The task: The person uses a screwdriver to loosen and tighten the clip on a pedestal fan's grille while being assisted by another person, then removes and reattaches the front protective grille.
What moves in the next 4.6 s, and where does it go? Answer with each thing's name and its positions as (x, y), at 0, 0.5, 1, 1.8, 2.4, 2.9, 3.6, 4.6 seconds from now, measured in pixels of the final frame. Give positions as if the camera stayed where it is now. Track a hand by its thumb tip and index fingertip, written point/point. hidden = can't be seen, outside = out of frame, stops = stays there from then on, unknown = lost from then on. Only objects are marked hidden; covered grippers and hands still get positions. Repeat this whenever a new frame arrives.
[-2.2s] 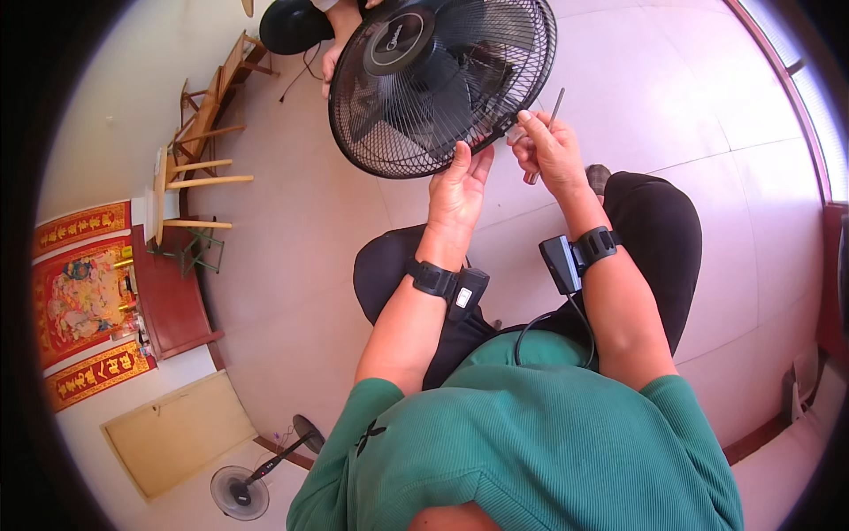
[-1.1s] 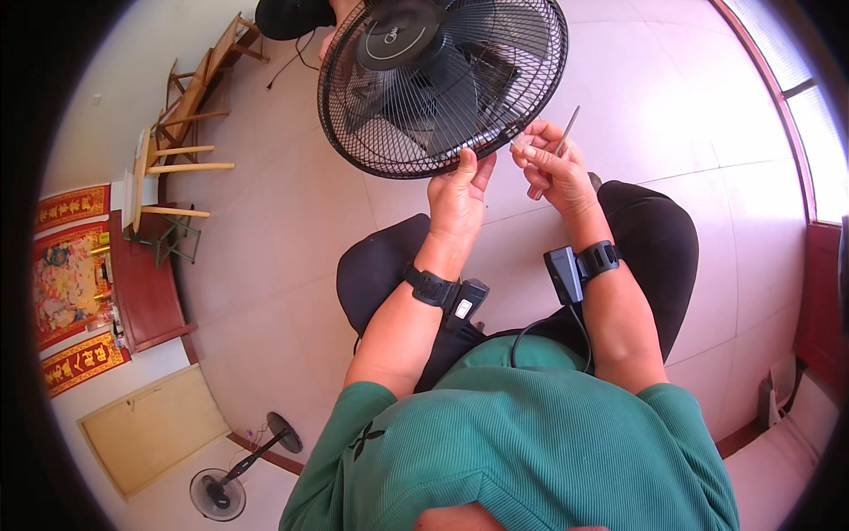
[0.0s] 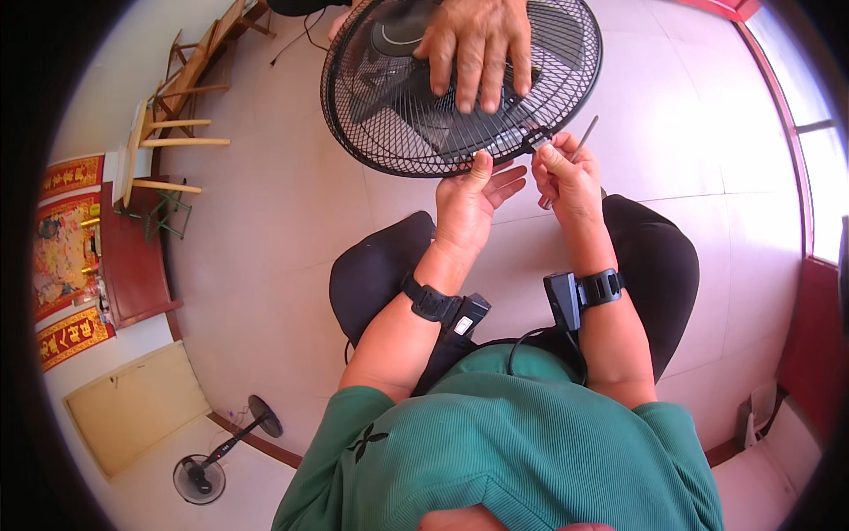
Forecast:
black wire front fan grille: (454, 69) (454, 78) (458, 81) (450, 78) (438, 66) (430, 74) (449, 66) (458, 67)
screwdriver with red handle: (572, 158) (575, 163) (575, 159) (589, 160) (590, 156) (613, 159) (626, 125) (613, 41)
left hand: (483, 151)/(500, 151) (491, 162)/(506, 170) (493, 164)/(506, 179) (510, 171)/(517, 180) (390, 142)/(397, 145) (381, 145)/(375, 148) (400, 146)/(370, 149) (362, 121)/(344, 125)
right hand: (542, 144)/(549, 142) (548, 144)/(557, 148) (550, 140)/(557, 150) (572, 152)/(575, 138) (585, 133)/(571, 144) (587, 137)/(605, 111) (631, 97)/(607, 125) (601, 24)/(599, 28)

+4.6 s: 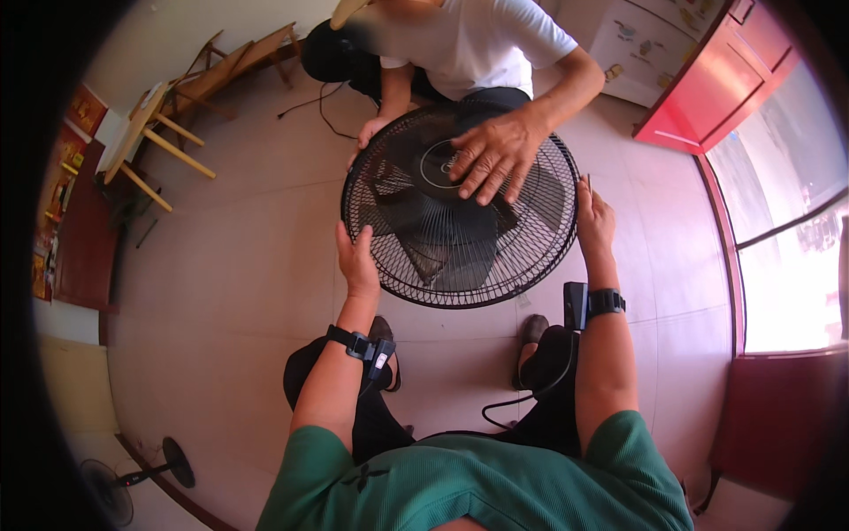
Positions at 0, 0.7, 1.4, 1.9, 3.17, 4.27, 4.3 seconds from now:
left hand: (364, 226)/(342, 220) (358, 226)/(343, 221) (371, 218)/(348, 218) (364, 215)/(350, 210) (338, 218)/(340, 215) (339, 224)/(345, 223) (340, 225)/(346, 222)
right hand: (585, 185)/(581, 184) (572, 181)/(577, 185) (572, 183)/(582, 181) (569, 184)/(576, 187) (585, 180)/(586, 200) (581, 177)/(565, 194) (581, 177)/(565, 194)

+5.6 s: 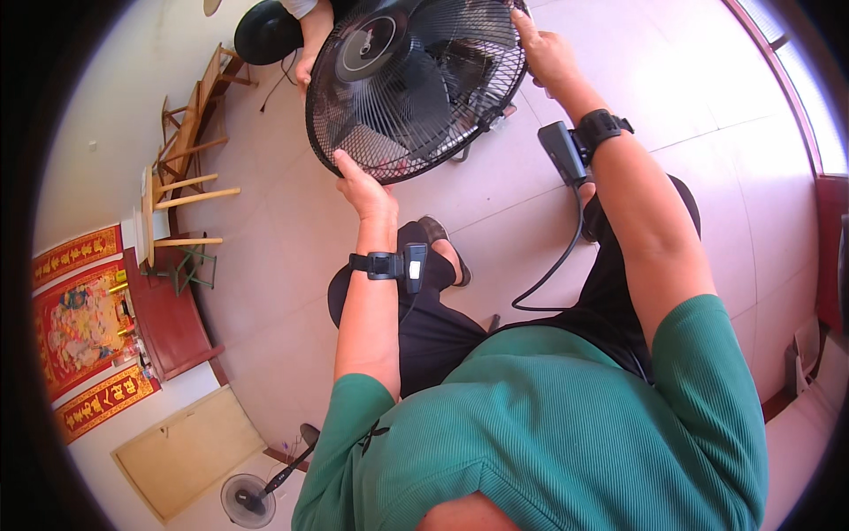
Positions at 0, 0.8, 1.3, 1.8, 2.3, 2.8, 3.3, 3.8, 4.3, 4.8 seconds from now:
screwdriver with red handle: (533, 48) (530, 55) (528, 59) (531, 65) (536, 66) (535, 112) (529, 117) (531, 106) (519, 112) (509, 108)
left hand: (334, 152)/(352, 156) (326, 153)/(347, 148) (328, 154)/(353, 158) (328, 152)/(361, 157) (331, 150)/(367, 159) (334, 150)/(370, 159) (339, 146)/(379, 158) (335, 150)/(375, 163) (340, 179)/(366, 174) (343, 156)/(364, 125)
right hand: (511, 14)/(519, 54) (517, 16)/(523, 49) (518, 15)/(517, 55) (524, 15)/(513, 50) (532, 25)/(512, 63) (494, 131)/(513, 98) (495, 123)/(497, 105) (503, 90)/(524, 109) (493, 98)/(502, 117) (479, 92)/(490, 110)

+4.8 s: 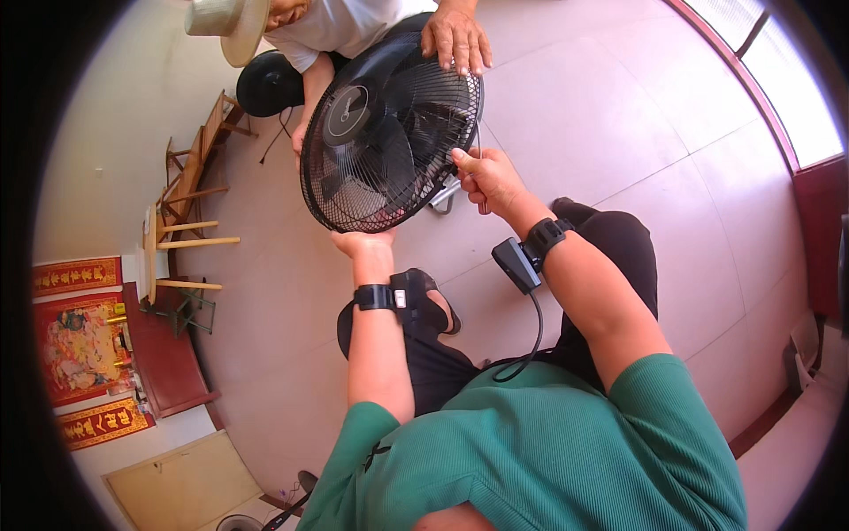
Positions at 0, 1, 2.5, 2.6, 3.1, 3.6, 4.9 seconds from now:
black wire front fan grille: (382, 126) (381, 137) (367, 147) (366, 146) (372, 135) stops
screwdriver with red handle: (480, 162) (482, 167) (496, 155) (496, 154) (493, 157) (484, 176) (484, 166)
left hand: (336, 211)/(355, 182) (365, 222)/(395, 194) (391, 207)/(403, 196) (391, 208)/(403, 197) (385, 214)/(399, 195) (386, 215)/(399, 200) (384, 209)/(402, 216)
right hand: (453, 150)/(464, 165) (465, 139)/(473, 162) (477, 127)/(484, 156) (477, 126)/(482, 154) (472, 131)/(475, 156) (466, 160)/(464, 174) (457, 151)/(469, 173)

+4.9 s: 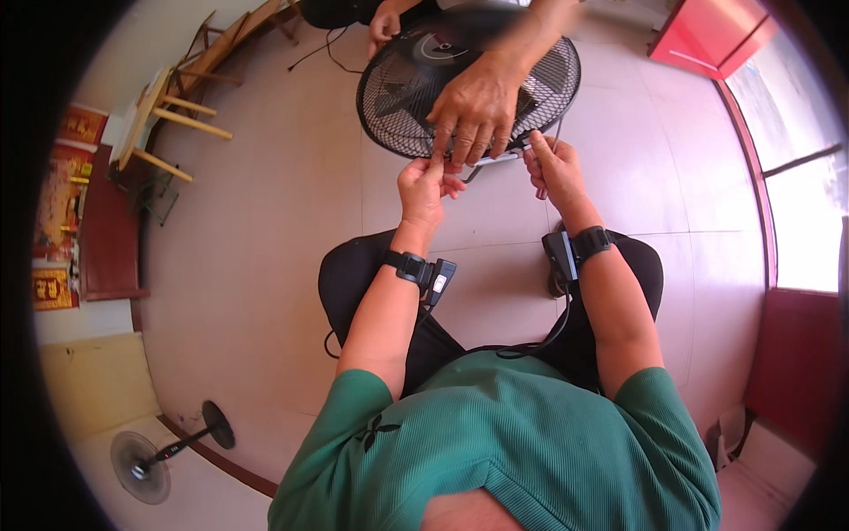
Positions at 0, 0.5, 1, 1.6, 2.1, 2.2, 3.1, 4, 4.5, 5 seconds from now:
screwdriver with red handle: (550, 155) (550, 155) (557, 157) (560, 156) (554, 155) (555, 156) (557, 161) (562, 158) (573, 154) (609, 152)
left hand: (436, 150)/(447, 164) (436, 153)/(444, 167) (437, 154)/(446, 167) (437, 155)/(446, 173) (437, 152)/(447, 149) (436, 153)/(445, 146) (430, 156)/(442, 147) (441, 158)/(452, 150) (453, 153)/(459, 148) (414, 158)/(433, 157)
right hand: (534, 131)/(532, 155) (530, 132)/(529, 158) (534, 141)/(529, 149) (536, 144)/(530, 146) (527, 149)/(524, 151) (528, 149)/(528, 153) (545, 150)/(524, 142) (543, 152)/(534, 156) (555, 150)/(550, 152) (597, 120)/(582, 140)

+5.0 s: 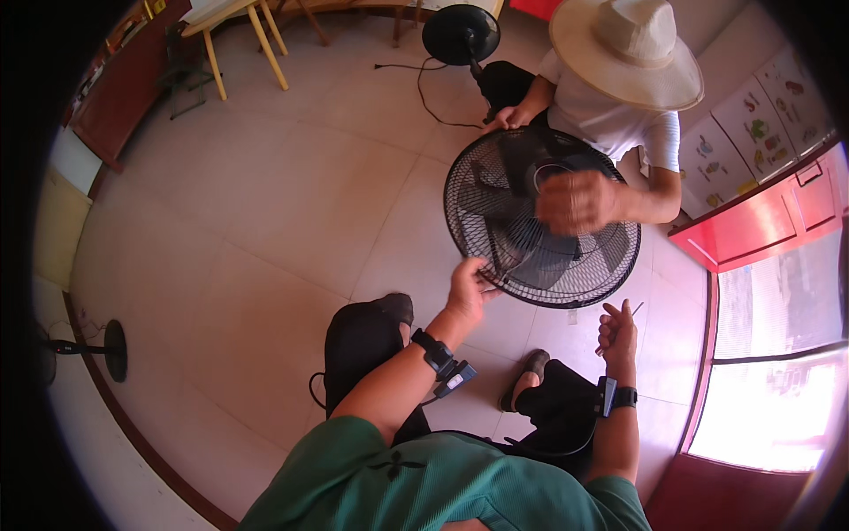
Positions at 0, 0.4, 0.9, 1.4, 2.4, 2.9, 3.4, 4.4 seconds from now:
black wire front fan grille: (544, 215) (549, 218) (547, 221) (548, 216) (549, 214) (537, 206) (539, 185) (472, 176)
screwdriver with red handle: (621, 327) (611, 314) (623, 315) (641, 306) (636, 299) (617, 300) (604, 320) (599, 329)
left hand: (479, 254)/(489, 260) (494, 257)/(484, 256) (482, 250)/(479, 277) (499, 258)/(501, 282) (440, 216)/(462, 234) (399, 215)/(421, 230) (329, 260)/(369, 285) (292, 244)/(315, 246)
right hand: (628, 300)/(604, 306) (622, 284)/(599, 292) (626, 294)/(604, 305) (645, 283)/(631, 296) (643, 273)/(627, 294) (621, 280)/(607, 302) (625, 299)/(592, 306) (578, 344)/(582, 341)

